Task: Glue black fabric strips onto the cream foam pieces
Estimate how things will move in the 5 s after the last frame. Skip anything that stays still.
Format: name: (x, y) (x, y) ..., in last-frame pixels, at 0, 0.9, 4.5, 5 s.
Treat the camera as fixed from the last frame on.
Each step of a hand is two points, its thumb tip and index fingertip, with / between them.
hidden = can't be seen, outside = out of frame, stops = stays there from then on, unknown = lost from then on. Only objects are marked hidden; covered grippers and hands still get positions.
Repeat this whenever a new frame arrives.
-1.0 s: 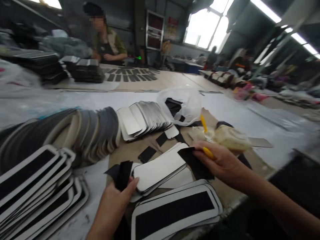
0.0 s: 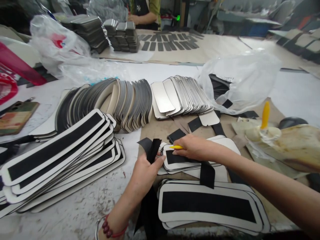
yellow-handled glue brush: (177, 147) (232, 145) (262, 152) (294, 158)
black fabric strip: (200, 163) (194, 155) (184, 158) (192, 161)
cream foam piece: (200, 155) (197, 155) (190, 166) (204, 173)
right hand: (174, 152)/(177, 153) (222, 148)/(229, 152) (242, 148)/(253, 158) (263, 156)/(266, 160)

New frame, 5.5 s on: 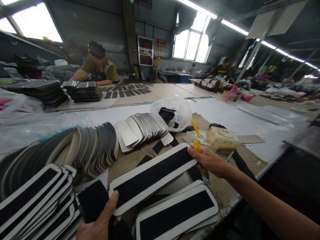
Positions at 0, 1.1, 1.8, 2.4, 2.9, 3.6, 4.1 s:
yellow-handled glue brush: (200, 155) (198, 155) (196, 157) (197, 159) (197, 161) (212, 168) (222, 186)
bunch of black fabric strips: (94, 201) (96, 202) (93, 206) (94, 199) (92, 201) (105, 211) (120, 221)
black fabric strip: (154, 176) (155, 175) (156, 174) (153, 177) (152, 179) (164, 193) (176, 217)
cream foam piece: (154, 177) (155, 176) (156, 174) (153, 178) (152, 180) (164, 195) (176, 218)
left hand: (117, 189)/(115, 196) (116, 193)/(114, 191) (116, 194)/(115, 201) (118, 195)/(115, 198) (113, 192)/(113, 198) (121, 206)/(124, 202) (144, 221)/(135, 231)
right hand: (188, 149)/(194, 157) (181, 155)/(188, 161) (180, 155)/(193, 164) unknown

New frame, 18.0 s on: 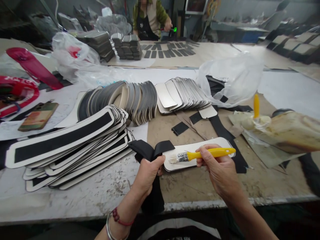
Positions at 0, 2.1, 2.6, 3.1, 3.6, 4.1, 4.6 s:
yellow-handled glue brush: (204, 154) hidden hidden (277, 236) (201, 211) (205, 170) (180, 145)
bunch of black fabric strips: (151, 152) hidden hidden (146, 212) (161, 193) (146, 173) (142, 157)
black fabric strip: hidden hidden hidden (251, 235) (193, 215) (195, 180) (192, 158)

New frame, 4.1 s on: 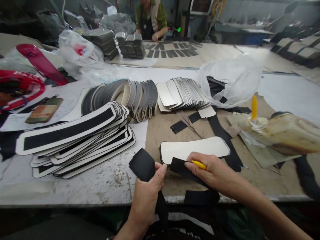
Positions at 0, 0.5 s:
yellow-handled glue brush: (199, 165) (177, 142)
bunch of black fabric strips: (143, 165) (141, 151)
black fabric strip: (189, 173) (188, 154)
left hand: (165, 164)/(162, 170) (163, 152)/(158, 151)
right hand: (186, 165)/(192, 172) (173, 148)/(178, 152)

